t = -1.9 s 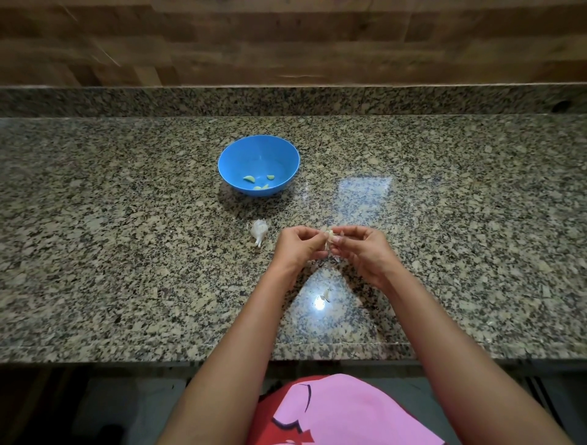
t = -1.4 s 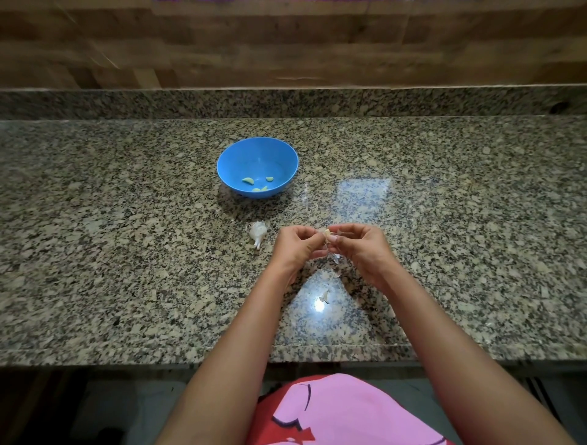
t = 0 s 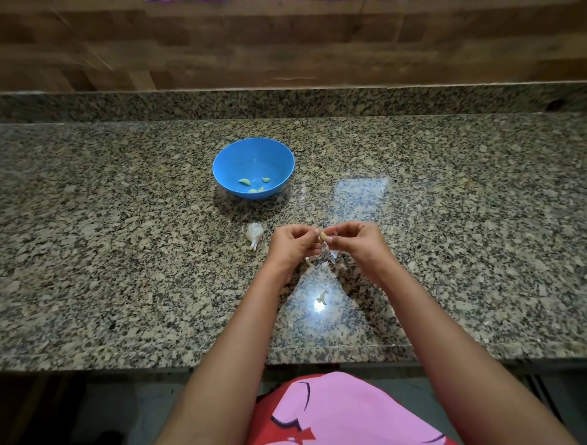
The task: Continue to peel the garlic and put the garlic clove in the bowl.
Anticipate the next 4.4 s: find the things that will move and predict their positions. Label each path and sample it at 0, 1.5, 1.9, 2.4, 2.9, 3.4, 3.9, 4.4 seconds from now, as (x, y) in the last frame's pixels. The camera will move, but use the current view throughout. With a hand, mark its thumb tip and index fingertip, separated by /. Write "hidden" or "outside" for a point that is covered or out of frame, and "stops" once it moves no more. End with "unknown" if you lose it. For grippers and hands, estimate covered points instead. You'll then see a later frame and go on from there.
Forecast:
small peeled garlic clove: (324, 236) (296, 219) stops
bunch of papery garlic skins: hidden (301, 251) (301, 251) (333, 243) (328, 244) (296, 261) (267, 283) (321, 322)
left hand: (319, 231)/(321, 235) (285, 242)/(290, 236) (299, 242)/(287, 229) (348, 248)/(313, 211) (324, 261)/(332, 240) (279, 256)/(280, 246) (254, 282)/(257, 272) (288, 298)/(291, 288)
right hand: (324, 240)/(325, 236) (291, 218)/(296, 211) (286, 211)/(288, 207) (353, 228)/(344, 219) (352, 238)/(345, 233) (298, 257)/(296, 229) (272, 288)/(258, 272) (324, 316)/(313, 302)

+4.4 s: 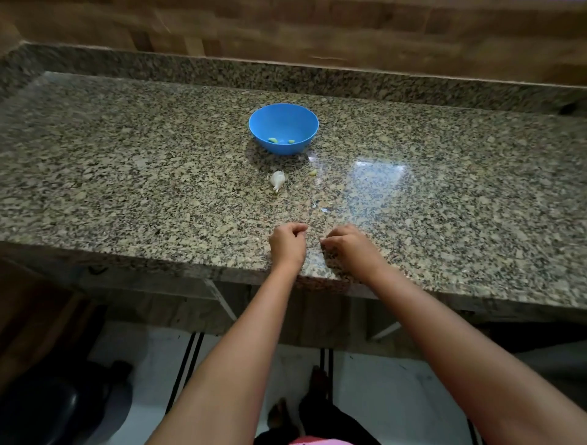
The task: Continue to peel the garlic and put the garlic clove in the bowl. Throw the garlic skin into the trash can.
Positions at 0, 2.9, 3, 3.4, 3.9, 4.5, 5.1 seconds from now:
bunch of papery garlic skins: (325, 246) outside outside hidden hidden hidden hidden
right hand: (327, 248)/(319, 238) outside outside outside (125, 149)/(117, 149) (316, 176)/(312, 171) (311, 171)/(312, 177)

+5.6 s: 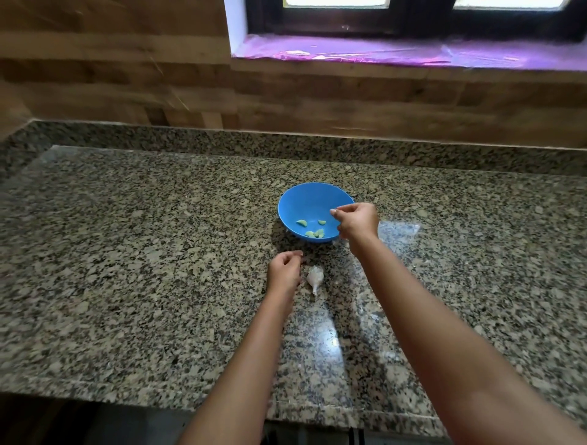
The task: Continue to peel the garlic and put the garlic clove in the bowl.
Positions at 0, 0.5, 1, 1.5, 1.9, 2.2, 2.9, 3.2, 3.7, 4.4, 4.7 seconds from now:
small peeled garlic clove: (333, 212) (315, 221) stops
white garlic bulb: (316, 277) (317, 275) (324, 277) (320, 275) (322, 274) (323, 272) (328, 271) (326, 274) (326, 275) (336, 281) (336, 281)
pale garlic clove with skin: hidden hidden hidden hidden hidden hidden hidden hidden (355, 270) (394, 313) (389, 314)
left hand: (295, 256)/(301, 253) (322, 277)/(315, 267) (318, 274)/(318, 265) (320, 271)/(321, 263) (325, 275)/(324, 264) (325, 272)/(324, 266) (329, 271)/(328, 266) (329, 266)/(322, 264) (334, 270)/(320, 253) (368, 310)/(363, 295) (377, 320)/(368, 296)
right hand: (330, 208)/(333, 212) (329, 279)/(328, 277) (326, 281)/(327, 273) (323, 272)/(322, 266) (319, 275)/(326, 277) (317, 274)/(326, 276) (325, 271)/(329, 269) (330, 269)/(324, 274) (357, 271)/(348, 269) (394, 312)/(396, 315) (388, 313)/(390, 313)

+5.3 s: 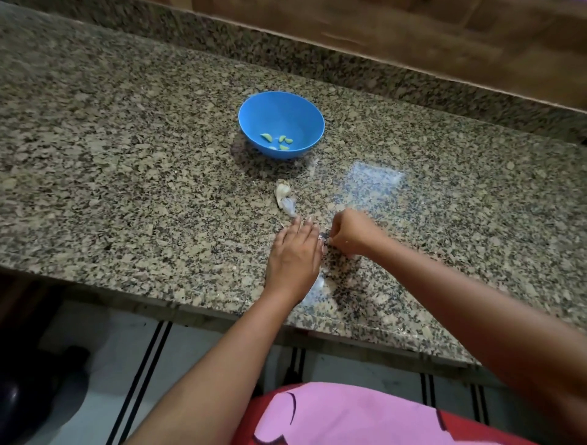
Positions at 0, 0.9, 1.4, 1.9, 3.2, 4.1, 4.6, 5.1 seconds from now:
pale garlic clove with skin: (328, 241) (337, 214) (332, 216) (320, 216) stops
left hand: (320, 238)/(318, 217) (337, 213)/(334, 213) (309, 228)/(309, 232) (316, 216)/(319, 214) (321, 212)/(324, 211) (323, 215)/(322, 214) (317, 213)/(318, 213) (314, 207)/(317, 212)
right hand: (334, 238)/(333, 237) (336, 218)/(333, 218) (335, 215)/(329, 220) (322, 221)/(322, 214) stops

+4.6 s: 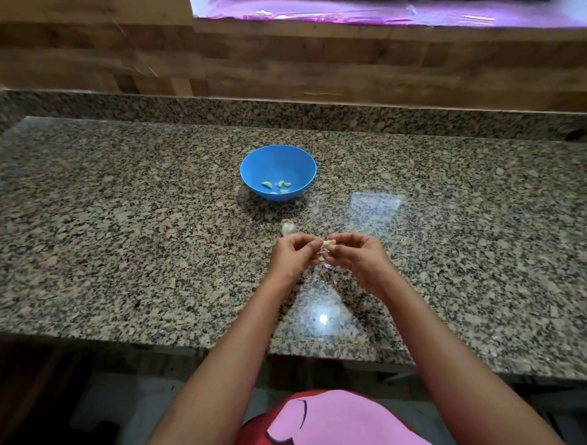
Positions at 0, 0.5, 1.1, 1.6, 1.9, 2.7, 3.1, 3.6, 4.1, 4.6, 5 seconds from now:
left hand: (321, 243)/(322, 243) (318, 238)/(321, 242) (326, 245)/(323, 241) (328, 236)/(329, 237) (328, 234)/(328, 237) (331, 239)/(332, 242) (328, 241)/(330, 243) (316, 244)/(316, 246) (332, 245)/(333, 241) (335, 241)/(336, 238) (332, 238)/(333, 236)
right hand: (329, 250)/(329, 243) (327, 249)/(328, 241) (329, 246)/(324, 237) (330, 240)/(328, 233) (330, 239)/(327, 235) (333, 244)/(331, 239) (332, 245)/(328, 240) (337, 238)/(339, 234) (336, 246)/(334, 241) (333, 241)/(334, 237) (336, 239)/(332, 233)

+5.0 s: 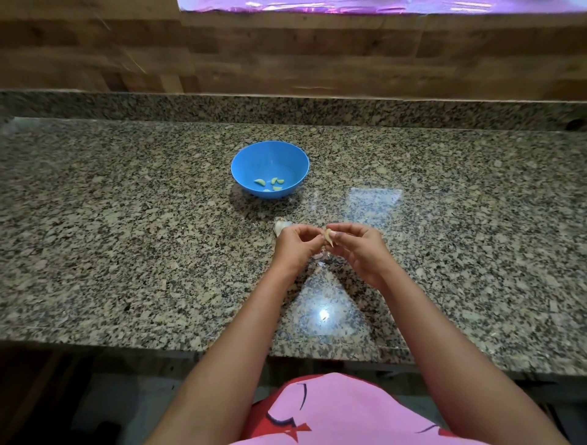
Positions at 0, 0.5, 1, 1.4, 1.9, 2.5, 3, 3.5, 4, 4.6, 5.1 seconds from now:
left hand: (326, 236)/(326, 234) (326, 236)/(325, 235) (324, 233)/(324, 233) (307, 241)/(307, 232) (312, 241)/(305, 246) (324, 234)/(323, 233) (321, 237)/(321, 238) (303, 238)/(306, 229) (326, 242)/(325, 241) (326, 240)/(327, 242) (324, 238)/(325, 241)
right hand: (329, 236)/(326, 231) (325, 240)/(326, 233) (323, 236)/(324, 228) (333, 240)/(333, 232) (331, 241)/(331, 237) (326, 239)/(327, 237) (326, 239)/(320, 233) (332, 248)/(325, 238) (330, 251)/(324, 241) (328, 247)/(325, 239) (326, 245)/(325, 236)

